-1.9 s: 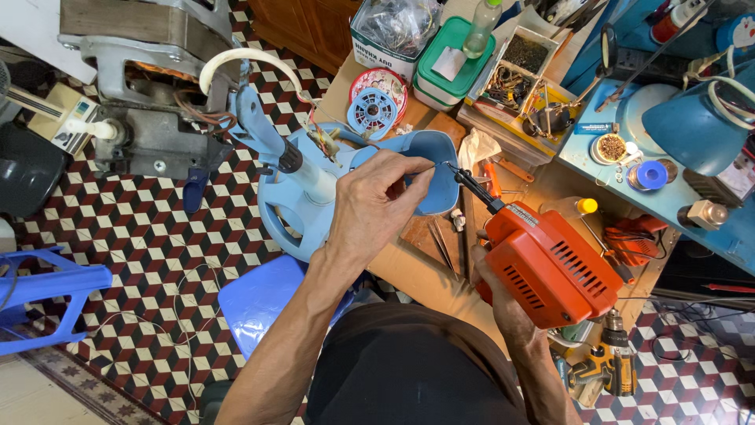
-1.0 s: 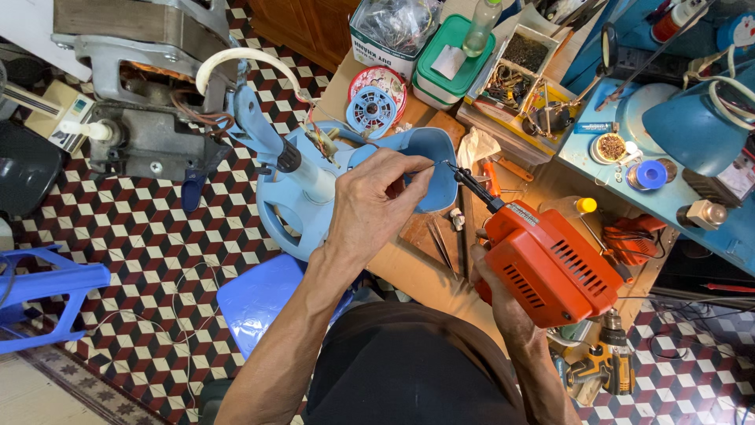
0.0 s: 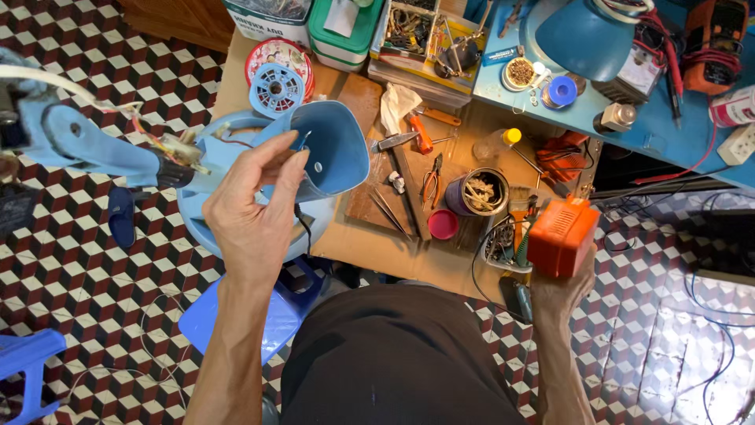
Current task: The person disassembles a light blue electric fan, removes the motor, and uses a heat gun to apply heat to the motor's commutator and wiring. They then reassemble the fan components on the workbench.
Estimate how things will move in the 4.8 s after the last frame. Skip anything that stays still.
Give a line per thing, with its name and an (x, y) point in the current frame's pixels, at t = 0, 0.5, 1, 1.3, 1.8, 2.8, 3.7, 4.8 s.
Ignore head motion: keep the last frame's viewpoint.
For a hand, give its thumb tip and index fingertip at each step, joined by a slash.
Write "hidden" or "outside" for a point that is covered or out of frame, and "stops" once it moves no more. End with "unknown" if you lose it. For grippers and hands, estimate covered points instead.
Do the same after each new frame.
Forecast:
orange soldering gun: (562, 236) (509, 198) (449, 233) stops
light blue plastic motor cover: (321, 149) (301, 161) (290, 176) (279, 175) (286, 185) (269, 182) (275, 180) (262, 194)
round brown wired switch: (183, 150) (183, 150) (183, 150) (183, 150) (183, 150) (175, 163) (214, 137) (206, 137)
left hand: (301, 160)/(290, 140) (284, 182)/(272, 167) (270, 185)/(247, 160) (265, 185)/(216, 153) (236, 205)/(189, 173) (128, 172)/(169, 178) (200, 164)/(171, 150) (207, 160)/(179, 128)
right hand: (543, 243)/(567, 243) (505, 217)/(532, 203) (358, 209)/(353, 182) (269, 188)/(274, 168) (294, 163)/(300, 154) (280, 147)/(286, 140) (274, 144)/(278, 139) (268, 154)/(268, 133)

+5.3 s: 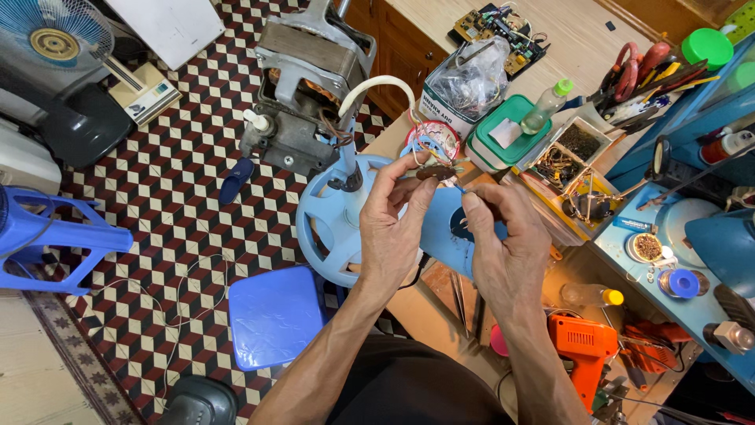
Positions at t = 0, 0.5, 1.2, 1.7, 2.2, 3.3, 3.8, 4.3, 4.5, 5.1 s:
light blue plastic motor cover: (451, 228) (446, 230) (445, 232) (444, 233) (444, 232) (438, 228) (437, 231) (424, 236) stops
round brown wired switch: (435, 171) (435, 171) (437, 174) (436, 172) (434, 171) (425, 175) (413, 170) (403, 175) (413, 174) (391, 167)
left hand: (435, 187)/(426, 157) (431, 188)/(424, 156) (431, 190)/(425, 159) (432, 187)/(423, 156) (431, 189)/(423, 155) (423, 190)/(413, 166) (424, 195)/(393, 174) (410, 196)/(394, 189) (415, 210)/(409, 193) (413, 217)/(409, 204)
right hand: (469, 200)/(474, 196) (463, 201)/(464, 197) (464, 199)/(463, 196) (461, 197)/(461, 196) (461, 196)/(461, 195) (457, 201)/(452, 194) (448, 199)/(442, 191) (431, 203)/(426, 195) (431, 202)/(430, 192) (422, 201)/(420, 194)

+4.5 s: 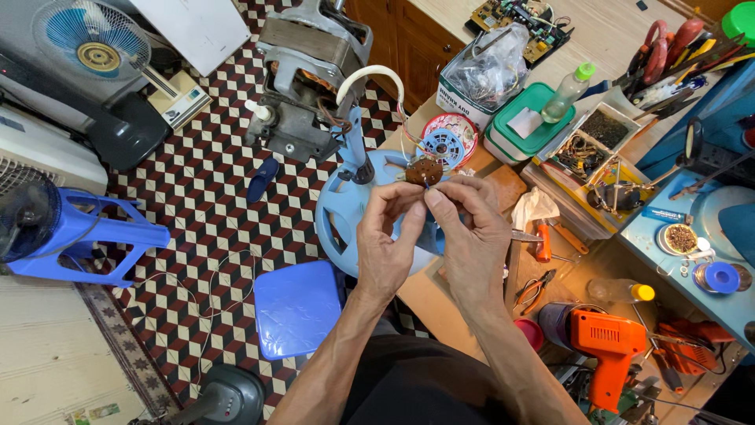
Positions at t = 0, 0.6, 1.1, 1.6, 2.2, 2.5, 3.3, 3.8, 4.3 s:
light blue fan stand with motor: (361, 172) (361, 172) (361, 172) (361, 172) (361, 172) (361, 172) (380, 178) (432, 185) (476, 249)
light blue plastic motor cover: (429, 230) (428, 234) (437, 207) (412, 239) (384, 262) (420, 230) (477, 291) (597, 365) (561, 379)
round brown wired switch: (423, 172) (402, 166) (402, 166) (402, 166) (402, 166) (402, 166) (402, 166) hidden hidden
left hand: (419, 208)/(412, 191) (417, 215)/(414, 202) (401, 206)/(402, 198) (383, 229)/(384, 223) (354, 240)/(354, 234) (391, 241)/(386, 229) (407, 181)/(403, 151) (453, 192)/(456, 171) (485, 259)/(499, 247)
right hand: (432, 200)/(432, 191) (422, 200)/(421, 192) (510, 194)/(511, 176) (461, 165)/(446, 166) (462, 188)/(456, 184) (382, 255)/(392, 230) (493, 293)/(482, 278) (657, 391)/(629, 372) (607, 392)/(589, 379)

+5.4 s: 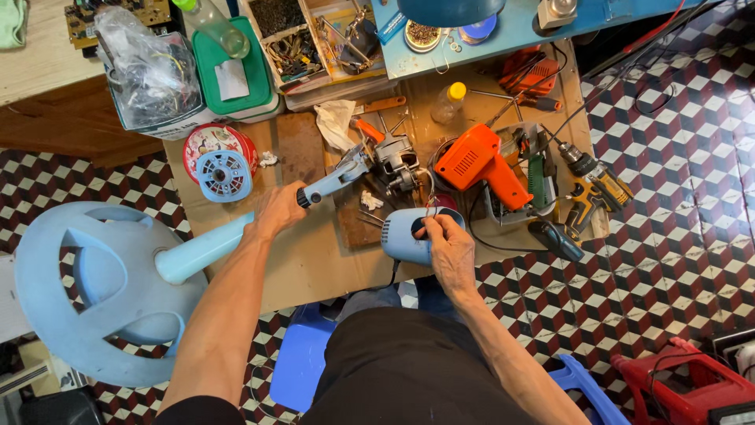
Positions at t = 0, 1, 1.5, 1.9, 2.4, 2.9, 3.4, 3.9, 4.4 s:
orange soldering gun: (474, 161) (474, 161) (474, 161) (474, 161) (474, 161) (474, 161) (474, 161) (474, 161) (487, 147)
light blue fan stand with motor: (307, 197) (286, 179) (270, 192) (278, 182) stops
light blue plastic motor cover: (415, 234) (399, 220) (384, 239) (418, 226) (418, 217) (416, 225) (406, 233) (405, 223) (407, 219)
left hand: (304, 209)/(307, 192) (350, 175)/(343, 153) (327, 195)/(312, 170) (391, 202)/(391, 193) (392, 185)/(396, 185) (403, 194)/(403, 194) (400, 191)/(400, 195) (397, 184)/(399, 188) (400, 180)/(399, 184)
right hand: (429, 219)/(420, 227) (403, 193)/(398, 201) (387, 212)/(383, 223) (384, 216)/(387, 203) (398, 226)/(396, 206) (445, 221)/(459, 209) (426, 238)/(428, 227) (443, 221)/(446, 221) (499, 191)/(525, 163)

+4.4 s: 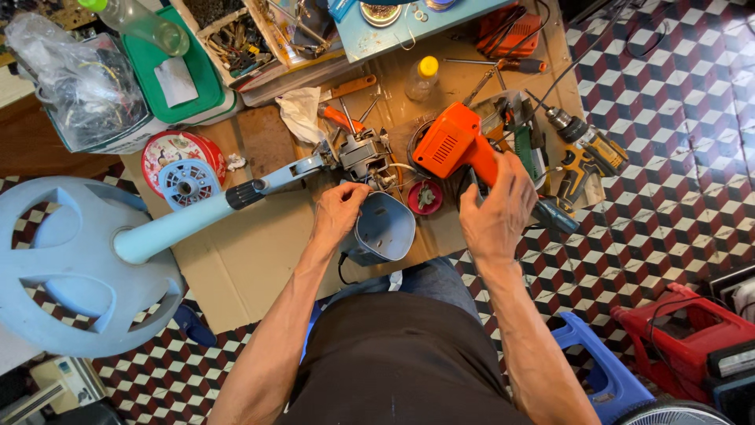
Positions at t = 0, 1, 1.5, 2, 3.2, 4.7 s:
orange soldering gun: (455, 142) (527, 150) stops
light blue plastic motor cover: (380, 228) (376, 226) (375, 233) (399, 246) (436, 203) (436, 203)
left hand: (366, 188)/(368, 190) (360, 187)/(363, 191) (362, 191)/(367, 195) (391, 207)/(394, 207) (431, 167)/(425, 160) (429, 153)/(425, 151)
right hand: (472, 192)/(497, 161) (469, 206)/(493, 180) (406, 204)/(421, 184) (427, 167)/(429, 159) (438, 141)/(440, 140) (445, 137)/(441, 133)

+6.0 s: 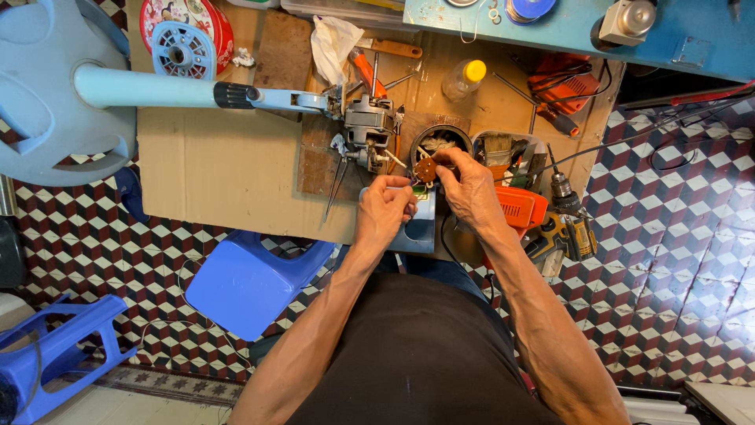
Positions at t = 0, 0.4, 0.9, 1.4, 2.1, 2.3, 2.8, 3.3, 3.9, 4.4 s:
orange soldering gun: (520, 210) (520, 210) (520, 210) (520, 210) (520, 210) (520, 210) (520, 210) (520, 210) (503, 221) (596, 238)
left hand: (410, 186)/(409, 181) (420, 207)/(417, 201) (415, 178)/(413, 176) (418, 177)/(414, 176) (421, 179)/(416, 178) (420, 175)/(419, 179) (418, 179)/(417, 182) (422, 182)/(417, 183) (414, 188)/(409, 190) (414, 187)/(409, 186)
right hand: (439, 168)/(437, 157) (439, 173)/(432, 163) (436, 164)/(428, 156) (432, 176)/(434, 158) (429, 171)/(432, 165) (430, 171)/(432, 163) (434, 170)/(439, 152) (518, 205)/(523, 196) (487, 244)/(523, 237) (544, 261)/(544, 237)

